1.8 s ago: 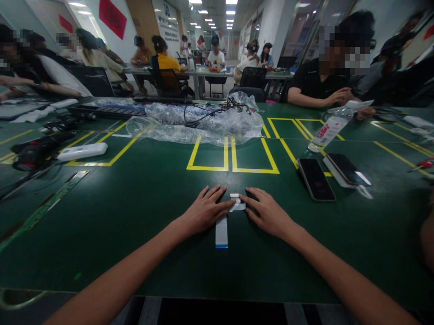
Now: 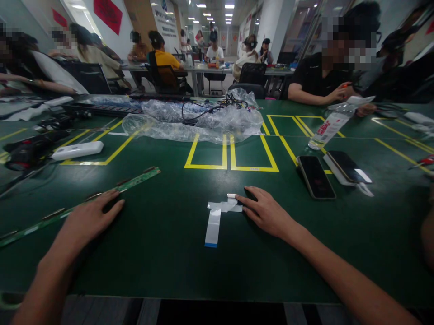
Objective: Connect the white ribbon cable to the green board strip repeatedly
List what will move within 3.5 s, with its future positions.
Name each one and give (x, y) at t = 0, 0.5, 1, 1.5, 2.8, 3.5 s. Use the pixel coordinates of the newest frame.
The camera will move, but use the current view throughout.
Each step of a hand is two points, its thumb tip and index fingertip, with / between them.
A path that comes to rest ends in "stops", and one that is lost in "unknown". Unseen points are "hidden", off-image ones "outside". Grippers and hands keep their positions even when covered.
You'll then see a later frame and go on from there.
long green circuit board strip: (89, 202) (193, 188) (213, 188) stops
left hand: (123, 201)/(119, 194) (211, 206)/(214, 192) (226, 210)/(233, 194) (221, 211)/(231, 199) stops

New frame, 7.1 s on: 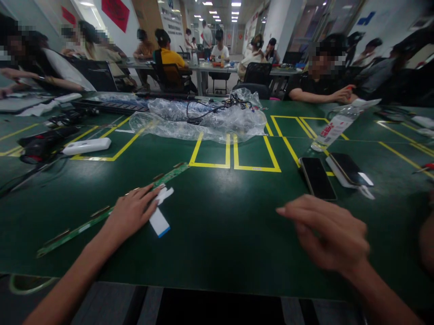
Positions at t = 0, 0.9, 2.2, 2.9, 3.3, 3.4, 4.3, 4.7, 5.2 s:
long green circuit board strip: (122, 204) hidden (66, 203) (66, 203) (66, 203) (67, 202) (209, 182) (213, 182) (213, 182)
white ribbon cable with blue tip: (156, 209) hidden (223, 207) (221, 207) (222, 207) (222, 206) (221, 208) stops

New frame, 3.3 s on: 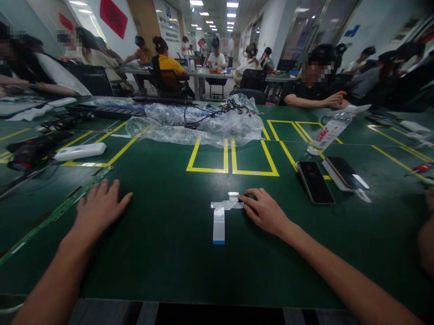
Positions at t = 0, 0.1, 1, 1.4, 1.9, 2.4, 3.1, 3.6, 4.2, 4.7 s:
long green circuit board strip: (58, 212) (57, 213) (209, 189) (213, 189) (213, 189) (213, 190) (213, 192) (213, 190) (213, 190) (207, 195)
white ribbon cable with blue tip: (221, 213) (221, 213) (221, 215) (222, 216) (220, 217) (219, 217) (220, 216) (220, 216) (220, 216) (217, 224)
left hand: (133, 192)/(119, 182) (111, 199)/(91, 191) (229, 213)/(231, 194) (230, 216)/(234, 197) (227, 214)/(232, 198) (225, 212)/(231, 198) (224, 211)/(232, 198) (224, 210)/(231, 198) (225, 211)/(232, 197) (225, 215)/(230, 204)
right hand: (246, 206)/(237, 196) (245, 207)/(237, 197) (246, 209)/(238, 198) (244, 212)/(238, 198) (241, 215)/(235, 196) (242, 214)/(236, 196) (241, 214)/(236, 197) (242, 212)/(235, 196) stops

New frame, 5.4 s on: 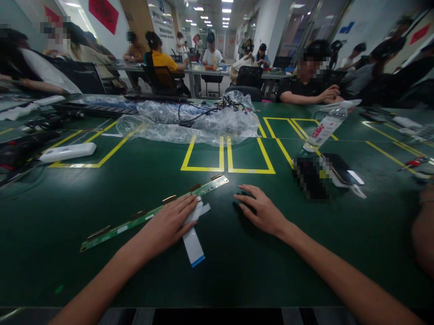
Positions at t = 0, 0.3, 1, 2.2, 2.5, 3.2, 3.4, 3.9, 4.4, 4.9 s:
long green circuit board strip: (160, 210) (73, 224) (28, 222) (16, 228) (16, 228) (47, 228) (94, 225) (210, 190) stops
white ribbon cable with blue tip: (191, 229) (109, 221) (81, 214) (218, 214) (218, 214) (218, 214) (219, 215) stops
left hand: (194, 223)/(198, 200) (107, 215)/(107, 201) (76, 211)/(73, 200) (219, 213)/(233, 198) (205, 206)/(214, 193) (95, 229)/(98, 213) (134, 223)/(128, 205) (221, 210)/(223, 191) (222, 214)/(228, 195) (224, 214)/(229, 194)
right hand: (242, 206)/(234, 196) (241, 208)/(233, 199) (240, 210)/(232, 200) (237, 215)/(232, 197) (239, 215)/(232, 195) (238, 215)/(232, 195) (239, 215)/(232, 196) (238, 216)/(231, 197) (239, 214)/(233, 197) (241, 210)/(234, 196)

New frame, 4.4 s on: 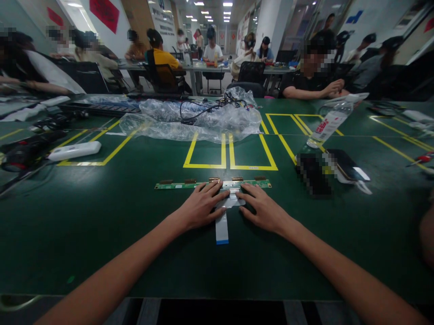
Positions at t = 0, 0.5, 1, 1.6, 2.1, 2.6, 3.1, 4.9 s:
long green circuit board strip: (213, 185) (212, 185) (212, 186) (211, 185) (210, 186) (208, 188) (203, 192) (41, 209)
white ribbon cable with blue tip: (223, 212) (224, 212) (225, 211) (223, 211) (221, 214) (220, 216) (217, 222) (102, 215)
left hand: (225, 209)/(230, 191) (226, 209)/(231, 191) (227, 209)/(231, 190) (225, 208)/(231, 190) (223, 208)/(229, 192) (224, 208)/(228, 194) (220, 208)/(231, 198) (104, 207)/(109, 197)

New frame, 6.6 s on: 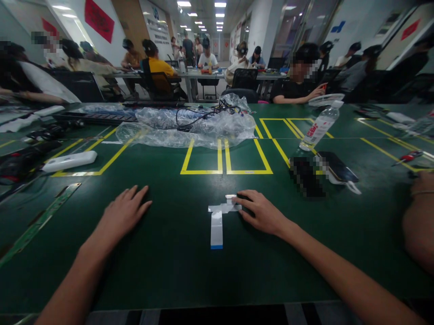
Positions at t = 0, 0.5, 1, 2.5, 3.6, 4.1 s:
long green circuit board strip: (38, 220) (46, 228) (54, 235) (203, 193) stops
right hand: (242, 212)/(232, 199) (241, 217)/(233, 201) (238, 221)/(233, 199) (237, 221)/(229, 201) (235, 218)/(230, 199) (236, 217)/(230, 199)

